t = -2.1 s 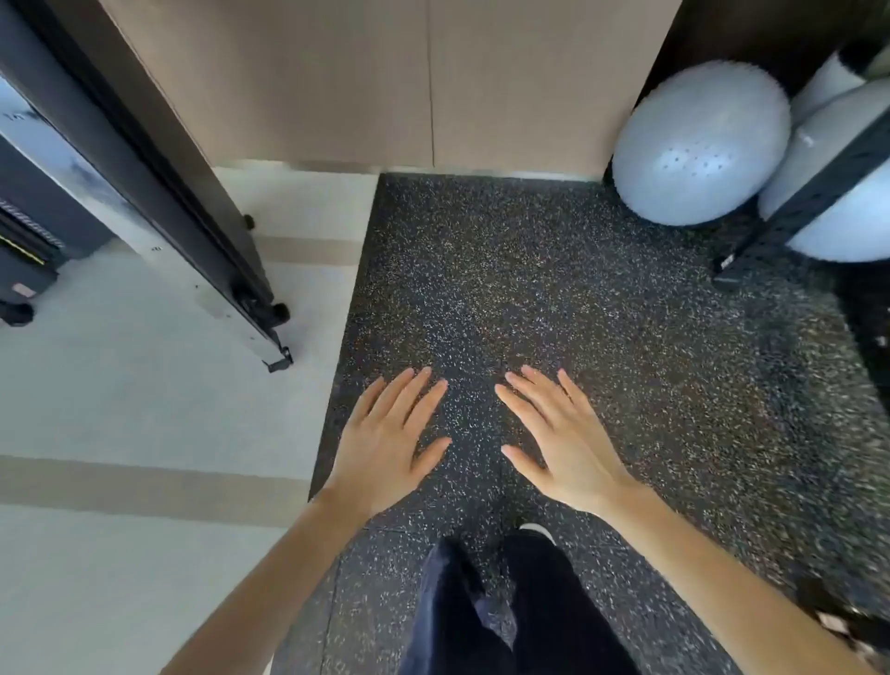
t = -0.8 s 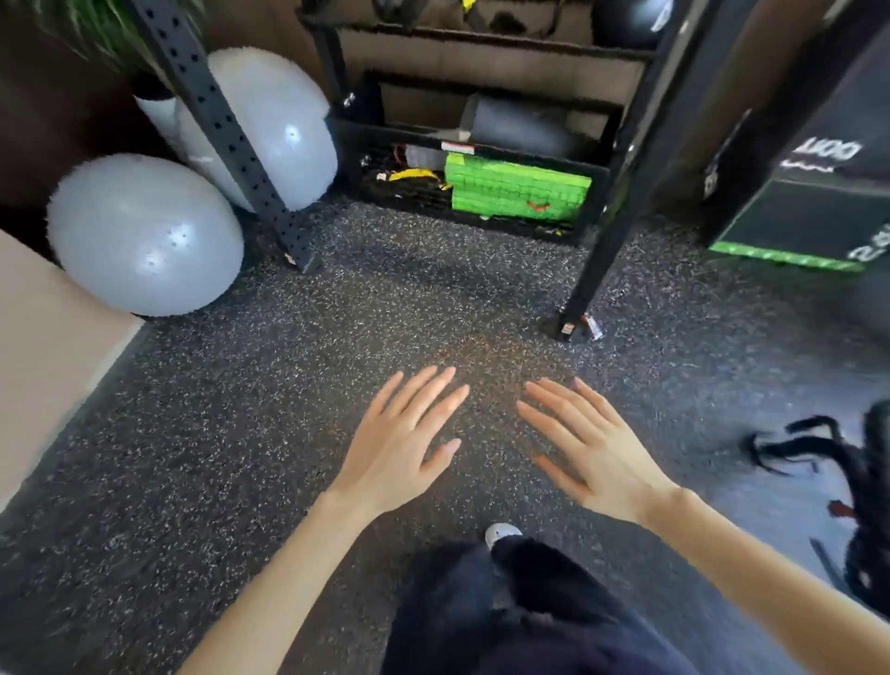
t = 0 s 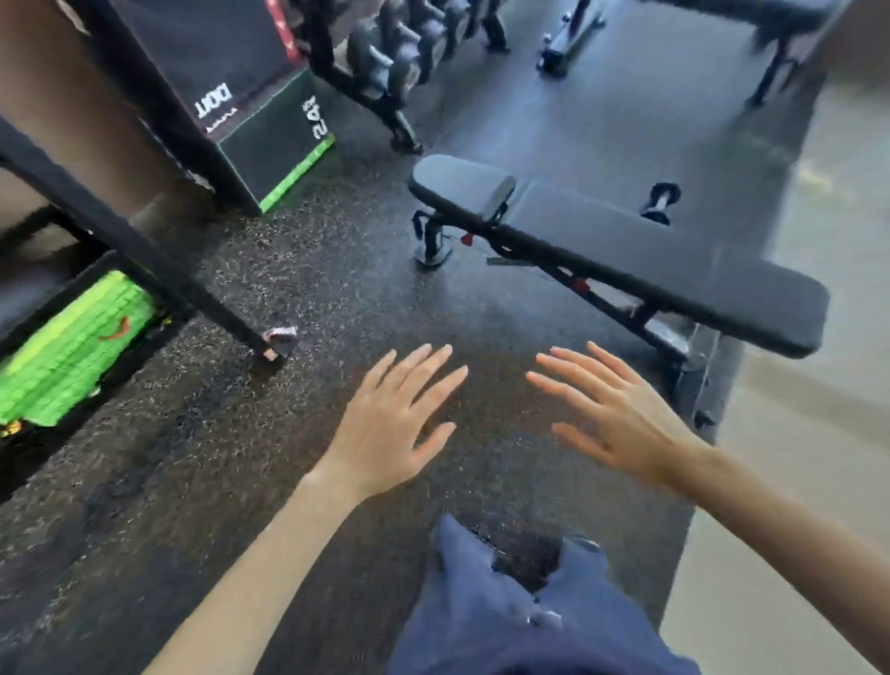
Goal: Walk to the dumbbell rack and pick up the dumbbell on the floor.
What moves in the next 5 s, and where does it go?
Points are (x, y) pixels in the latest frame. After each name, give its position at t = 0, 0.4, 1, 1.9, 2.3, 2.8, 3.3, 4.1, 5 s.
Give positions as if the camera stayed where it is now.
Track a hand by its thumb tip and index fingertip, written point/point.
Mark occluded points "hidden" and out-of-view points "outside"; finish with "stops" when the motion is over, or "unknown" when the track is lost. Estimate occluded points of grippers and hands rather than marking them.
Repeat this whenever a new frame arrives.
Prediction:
left hand: (450, 421)/(459, 368) (698, 435)/(711, 382) outside outside outside outside outside outside outside
right hand: (551, 424)/(531, 371) (793, 467)/(782, 405) outside outside outside outside outside outside outside

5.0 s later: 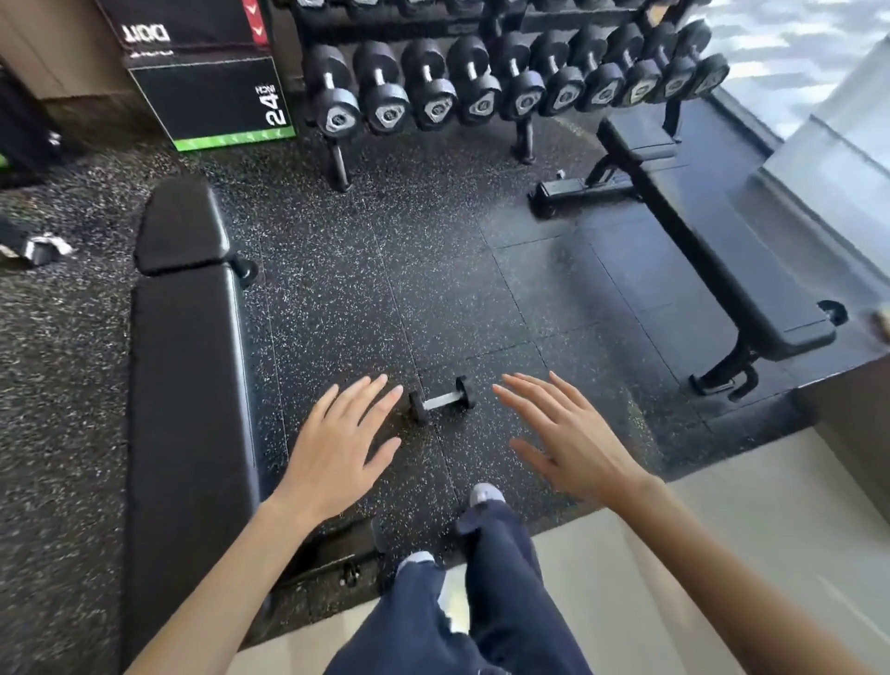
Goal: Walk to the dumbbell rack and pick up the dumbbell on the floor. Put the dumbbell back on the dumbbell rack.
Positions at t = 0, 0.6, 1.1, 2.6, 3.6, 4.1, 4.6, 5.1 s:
small black dumbbell with chrome handle: (442, 401) (442, 401) (442, 401) (446, 391) (599, 297) (701, 327) (875, 349) outside
left hand: (395, 436)/(392, 392) (439, 309)/(426, 283) (422, 370)/(413, 356) (416, 400)/(407, 387) (486, 274)/(474, 255) (584, 276)/(580, 256) (736, 297)/(727, 275) (811, 266)/(804, 247)
right hand: (507, 435)/(497, 384) (499, 297)/(481, 267) (458, 354)/(449, 337) (428, 400)/(442, 392) (557, 283)/(576, 290) (670, 295)/(662, 308) (834, 316)/(835, 325) outside

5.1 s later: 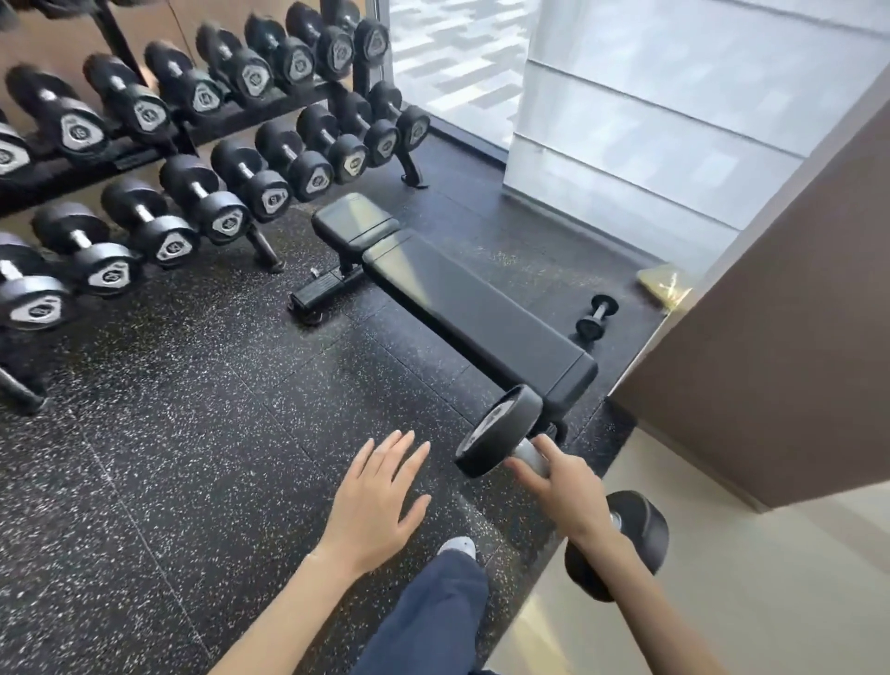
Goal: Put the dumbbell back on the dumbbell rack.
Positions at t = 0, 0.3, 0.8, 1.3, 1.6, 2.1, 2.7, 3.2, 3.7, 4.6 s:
small black dumbbell with chrome handle: (559, 487) (596, 383) (634, 329) (680, 273) (669, 251) (647, 220) (658, 179) (662, 170) (646, 155) (552, 91)
left hand: (424, 495)/(420, 450) (452, 396)/(444, 365) (527, 335)/(511, 315) (602, 287)/(576, 281) (602, 248)/(580, 246) (589, 232)/(568, 219) (619, 193)/(595, 185) (624, 184)/(600, 176) (600, 174)/(582, 169) (509, 102)/(497, 97)
right hand: (505, 459)/(530, 460) (535, 375)/(559, 371) (593, 318)/(608, 319) (647, 260)/(662, 264) (643, 249)/(647, 241) (623, 219)/(628, 213) (637, 177)/(640, 174) (639, 164)/(641, 164) (627, 152)/(631, 151) (534, 90)/(537, 89)

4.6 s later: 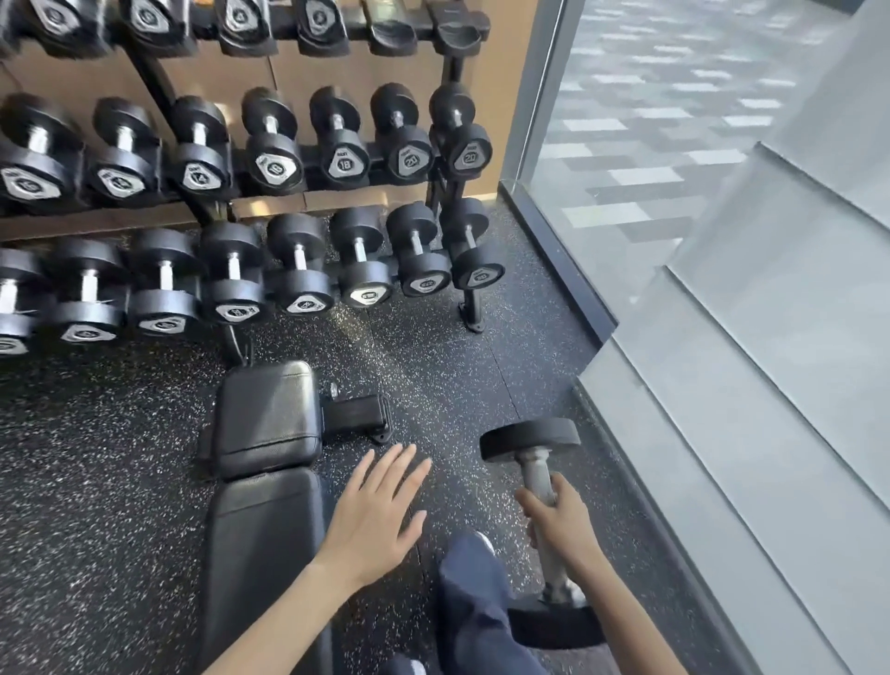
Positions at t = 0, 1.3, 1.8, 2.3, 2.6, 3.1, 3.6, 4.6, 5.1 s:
small black dumbbell with chrome handle: (545, 529) (545, 203) (576, 152) (579, 93) (557, 59) (529, 17) (513, 5) outside outside
left hand: (420, 512)/(421, 466) (480, 205)/(478, 193) (517, 152)/(511, 140) (518, 107)/(508, 97) (508, 72)/(496, 65) (501, 51)/(485, 42) (506, 42)/(487, 39) (467, 29)/(449, 25) (468, 32)/(451, 33)
right hand: (514, 491)/(525, 487) (525, 193)/(533, 193) (556, 148)/(560, 149) (555, 99)/(555, 91) (536, 69)/(532, 62) (519, 35)/(509, 29) (508, 25)/(496, 20) (462, 9)/(449, 12) (457, 10)/(448, 7)

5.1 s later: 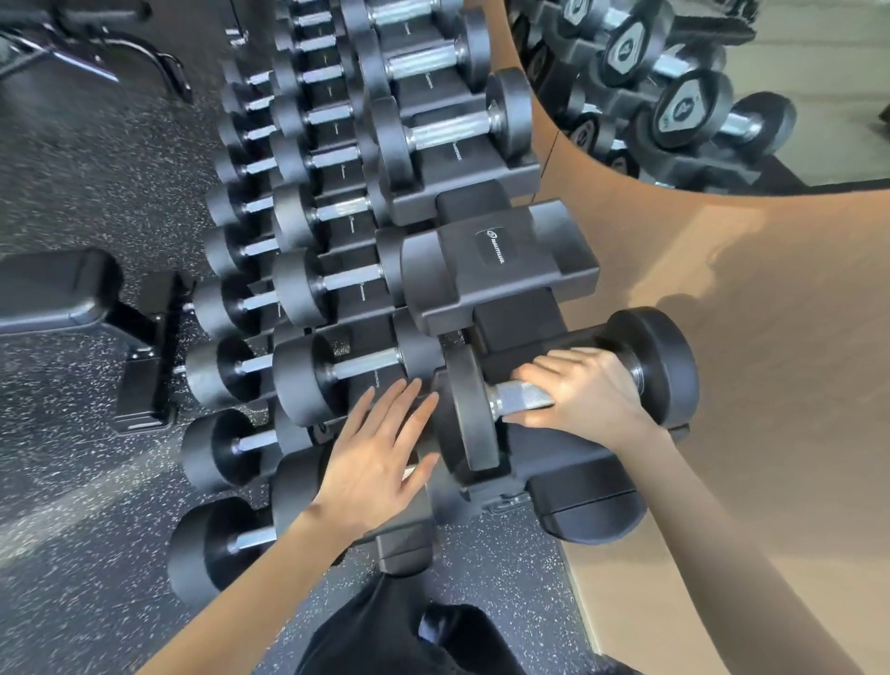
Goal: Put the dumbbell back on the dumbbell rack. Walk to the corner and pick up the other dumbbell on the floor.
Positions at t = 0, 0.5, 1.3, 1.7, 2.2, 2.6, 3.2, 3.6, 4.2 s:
small black dumbbell with chrome handle: (567, 390) (567, 417) hidden hidden hidden hidden hidden hidden hidden
left hand: (432, 447)/(425, 397) (336, 545)/(312, 482) outside outside outside outside outside outside outside
right hand: (500, 403)/(527, 383) (411, 504)/(397, 435) outside outside outside outside outside outside outside

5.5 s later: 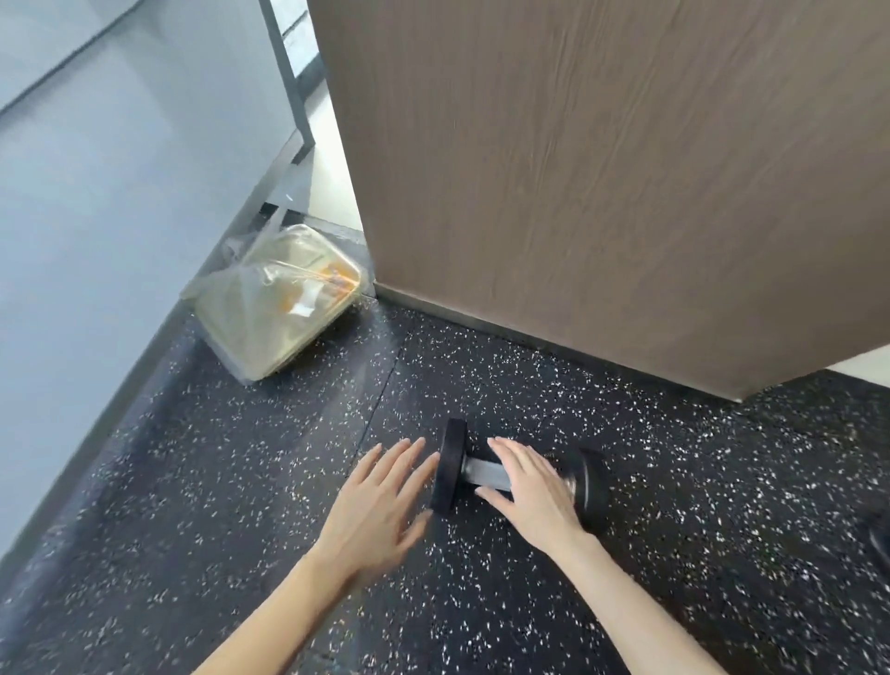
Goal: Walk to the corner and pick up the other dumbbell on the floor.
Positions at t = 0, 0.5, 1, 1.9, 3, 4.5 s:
small black dumbbell with chrome handle: (517, 477) (530, 488) outside hidden hidden hidden
left hand: (428, 518)/(428, 465) (401, 517)/(398, 468) unknown
right hand: (476, 483)/(489, 433) (472, 493)/(486, 470) unknown

